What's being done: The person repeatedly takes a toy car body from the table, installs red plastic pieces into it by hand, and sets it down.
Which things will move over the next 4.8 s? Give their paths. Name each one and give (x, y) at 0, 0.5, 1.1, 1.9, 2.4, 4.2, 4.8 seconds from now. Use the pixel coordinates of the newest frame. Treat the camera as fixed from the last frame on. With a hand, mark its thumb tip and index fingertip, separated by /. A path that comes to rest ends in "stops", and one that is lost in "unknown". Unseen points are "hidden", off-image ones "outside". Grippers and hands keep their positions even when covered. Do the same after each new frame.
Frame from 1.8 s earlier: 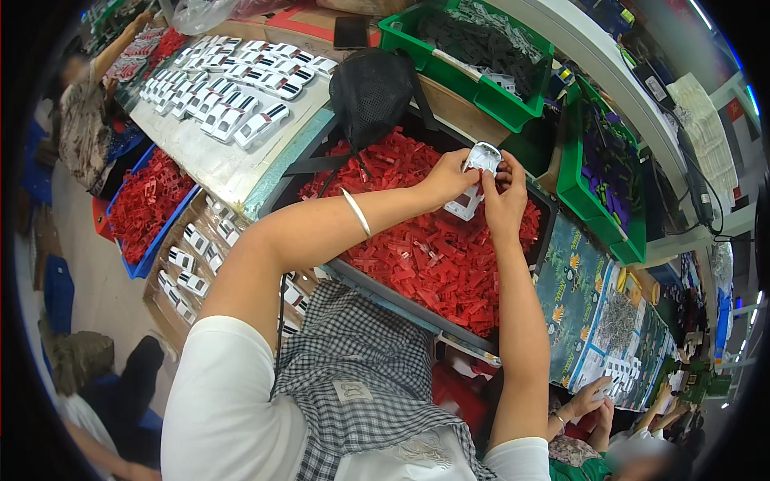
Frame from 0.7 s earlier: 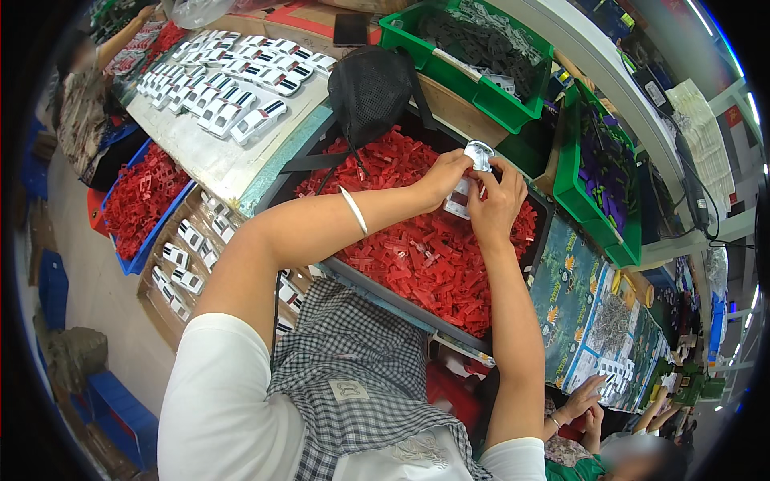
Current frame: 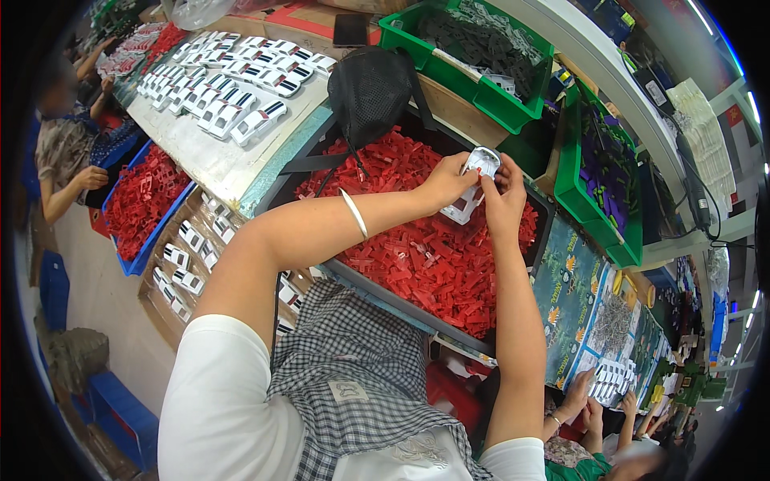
white toy car body: (470, 185) (471, 188) (469, 152) (264, 122) (247, 99) (248, 110) (248, 110)
white toy car body: hidden hidden hidden (555, 341) (555, 341) (555, 341) (537, 334)
red plastic piece: (474, 184) (474, 190) (477, 158) hidden hidden hidden hidden
left hand: (477, 173)/(483, 171) (480, 180)/(480, 172) (480, 141)/(474, 136) (287, 135)/(280, 107) (264, 109)/(254, 88) unknown
right hand: (484, 176)/(502, 156) (482, 177)/(487, 165) (513, 164)/(512, 150) (459, 196)/(460, 183) (457, 194)/(460, 183) (446, 192)/(452, 183) (423, 185)/(427, 177)

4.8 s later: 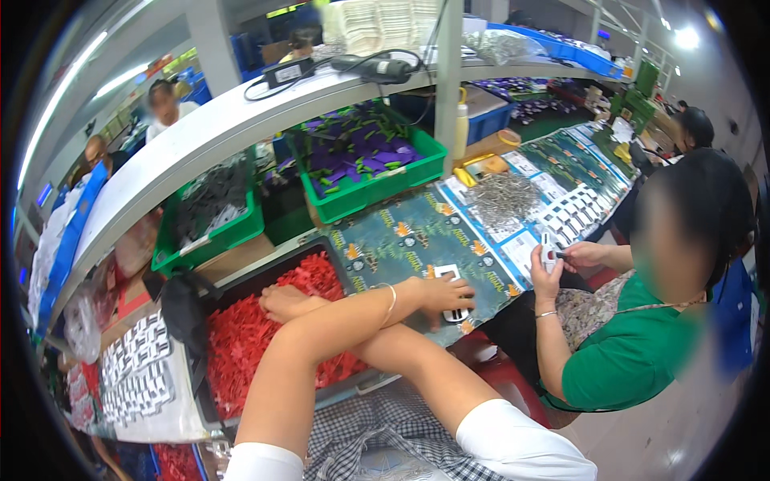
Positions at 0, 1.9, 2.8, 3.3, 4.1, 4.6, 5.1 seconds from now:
white toy car body: (451, 293) (266, 294) (269, 293) (270, 292) stops
left hand: (435, 326)/(478, 306) (239, 276)/(261, 275) (255, 280)/(266, 276) (261, 281)/(266, 274) (267, 284)/(269, 280) stops
right hand: (270, 315)/(268, 308) (269, 292)/(263, 289) (269, 287)/(267, 282) (269, 286)/(262, 266) stops

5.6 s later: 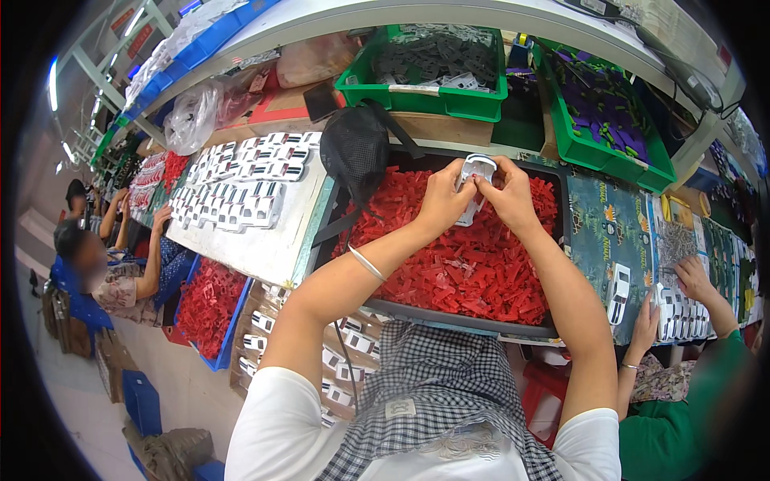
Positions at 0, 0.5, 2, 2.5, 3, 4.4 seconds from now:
white toy car body: (472, 189) (345, 142) hidden hidden hidden hidden
white toy car body: (617, 293) (617, 293) (617, 293) (606, 294) (587, 185) (452, 188)
red plastic piece: (475, 192) (344, 142) hidden hidden hidden hidden
left hand: (472, 180)/(470, 176) (343, 145)/(331, 121) (396, 123)/(405, 93) (585, 303)/(613, 304) (596, 179)/(601, 167) (438, 163)/(459, 166)
right hand: (476, 180)/(477, 165) (489, 163)/(492, 146) (458, 209)/(452, 199) (445, 211)/(447, 201) (477, 195)/(476, 190) (465, 197)/(462, 182)

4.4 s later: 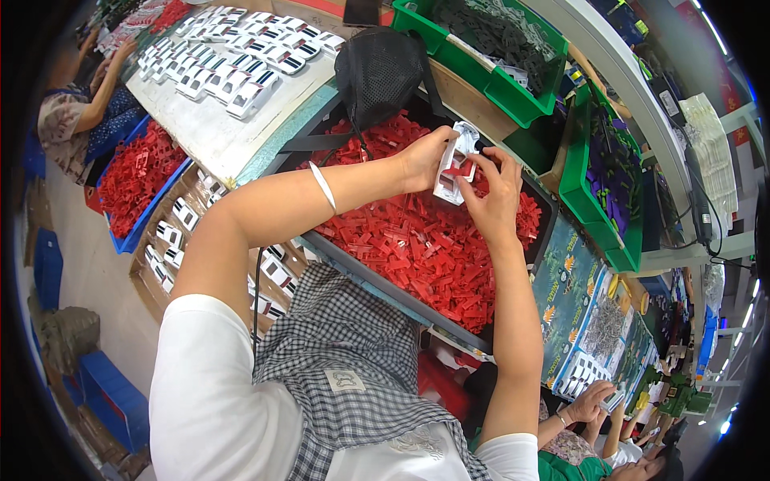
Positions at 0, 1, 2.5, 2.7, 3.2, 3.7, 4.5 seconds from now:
white toy car body: (456, 164) (465, 175) (459, 172) (460, 177) stops
red plastic piece: (458, 171) (468, 169) (465, 174) (465, 181) (458, 188) stops
left hand: (456, 133)/(474, 148) (468, 148)/(484, 157) (472, 160)/(476, 162) (471, 168)/(472, 161) (469, 174)/(468, 168) (461, 175)/(459, 171) (463, 171)/(461, 167)
right hand: (466, 179)/(472, 164) (474, 175)/(478, 168) (475, 168)/(501, 150) (479, 169)/(490, 152) (473, 173)/(483, 162) (466, 173)/(477, 162) (467, 171)/(481, 157)

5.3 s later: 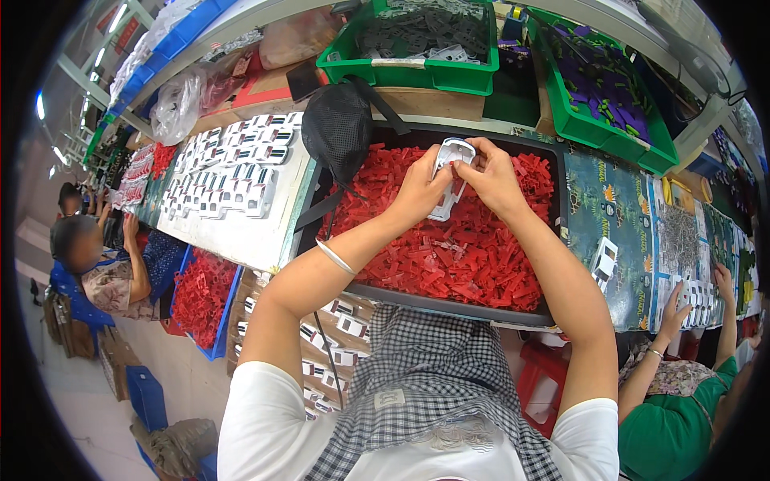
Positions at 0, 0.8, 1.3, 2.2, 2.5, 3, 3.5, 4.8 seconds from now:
white toy car body: (448, 178) (451, 179) (316, 135) (267, 151) (278, 147) stops
white toy car body: (603, 263) (603, 263) (603, 263) (612, 263) (514, 247) (430, 133) (456, 171) (459, 174)
red plastic piece: (454, 182) (456, 184) (316, 130) hidden hidden hidden hidden hidden
left hand: (450, 166)/(449, 164) (451, 168)/(451, 163) (315, 134)/(317, 115) (284, 163)/(261, 144) (501, 226)/(522, 210) (436, 122)/(440, 121) (454, 139)/(472, 147) (451, 148)/(463, 154)
right hand: (456, 166)/(458, 147) (455, 166)/(458, 146) (576, 179)/(579, 156) (644, 276)/(638, 251) (557, 205)/(522, 203) (484, 211)/(480, 199) (462, 172)/(462, 165) (468, 174)/(465, 167)

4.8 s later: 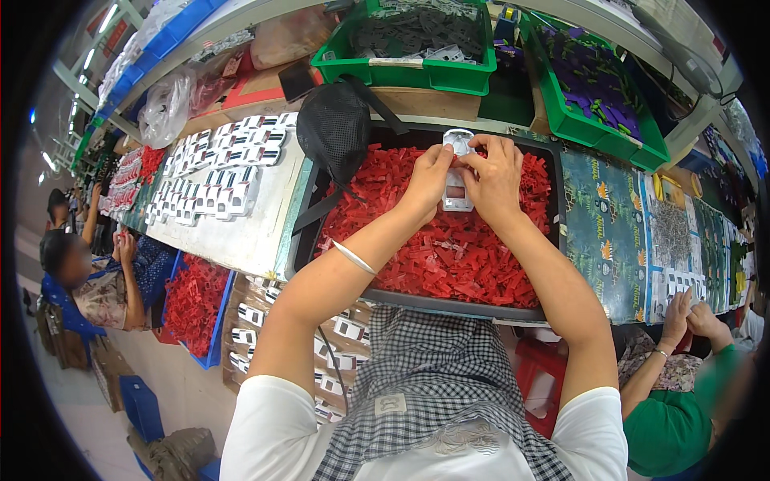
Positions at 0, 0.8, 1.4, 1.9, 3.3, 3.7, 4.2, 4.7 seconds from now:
white toy car body: (457, 171) (454, 171) (453, 168) (436, 168) (446, 165) (449, 169) stops
left hand: (448, 144)/(460, 151) (458, 155)/(459, 152) (456, 156)/(451, 152) (437, 153)/(435, 147) (446, 151)/(448, 143) (450, 157)/(451, 147) stops
right hand: (466, 171)/(463, 163) (467, 161)/(480, 141) (459, 154)/(468, 137) (441, 152)/(450, 135) (449, 150)/(456, 134) (453, 154)/(458, 138) stops

